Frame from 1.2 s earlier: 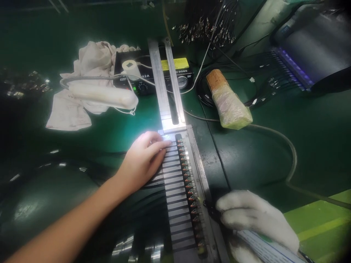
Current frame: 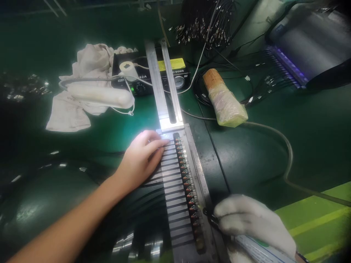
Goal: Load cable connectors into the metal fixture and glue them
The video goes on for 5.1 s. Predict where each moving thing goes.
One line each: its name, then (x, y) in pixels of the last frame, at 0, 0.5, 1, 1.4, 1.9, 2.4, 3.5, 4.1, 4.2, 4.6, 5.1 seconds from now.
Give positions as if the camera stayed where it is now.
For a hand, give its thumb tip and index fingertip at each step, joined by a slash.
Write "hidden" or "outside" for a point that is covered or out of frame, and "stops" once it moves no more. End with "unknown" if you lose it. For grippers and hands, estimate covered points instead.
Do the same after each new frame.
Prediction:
glue dispenser syringe: (252, 245) (252, 246) (250, 242) (262, 259) (257, 260) (257, 260) (255, 255) outside outside outside outside
right hand: (226, 231)/(223, 233) (228, 230)/(225, 234) (229, 228)/(225, 230) (246, 244)/(234, 246) (230, 244)/(225, 245) (235, 243)/(229, 246) (229, 239)/(225, 240) outside (237, 260)/(233, 259) (233, 256)/(229, 257) (240, 257)/(234, 261)

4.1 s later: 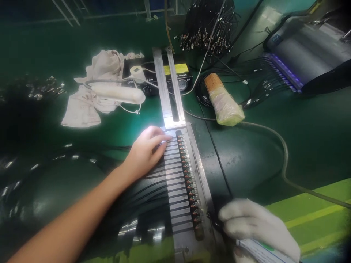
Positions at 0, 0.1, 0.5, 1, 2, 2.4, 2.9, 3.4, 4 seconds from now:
glue dispenser syringe: (256, 249) (254, 249) (252, 245) (254, 249) (253, 248) (252, 246) outside outside outside
right hand: (235, 243)/(231, 238) (230, 237)/(227, 236) (227, 234)/(224, 235) (233, 234)/(228, 237) (233, 240)/(228, 238) (233, 235)/(227, 234) (236, 256)/(231, 252) (233, 247)/(228, 248) (241, 254)/(230, 252)

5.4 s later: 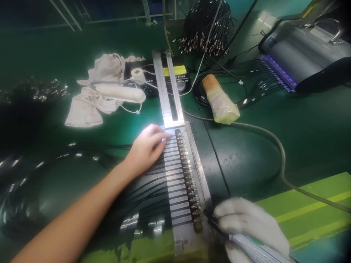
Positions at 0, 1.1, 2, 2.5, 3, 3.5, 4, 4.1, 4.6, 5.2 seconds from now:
glue dispenser syringe: (248, 245) (254, 261) outside (255, 261) (254, 260) outside outside outside outside outside
right hand: (229, 235)/(220, 233) (236, 254)/(224, 245) (234, 256)/(223, 249) (228, 252)/(225, 247) (233, 249)/(223, 244) (240, 252)/(229, 249) (238, 262)/(229, 261) (236, 260)/(228, 260) (240, 262)/(230, 258) outside/(232, 262)

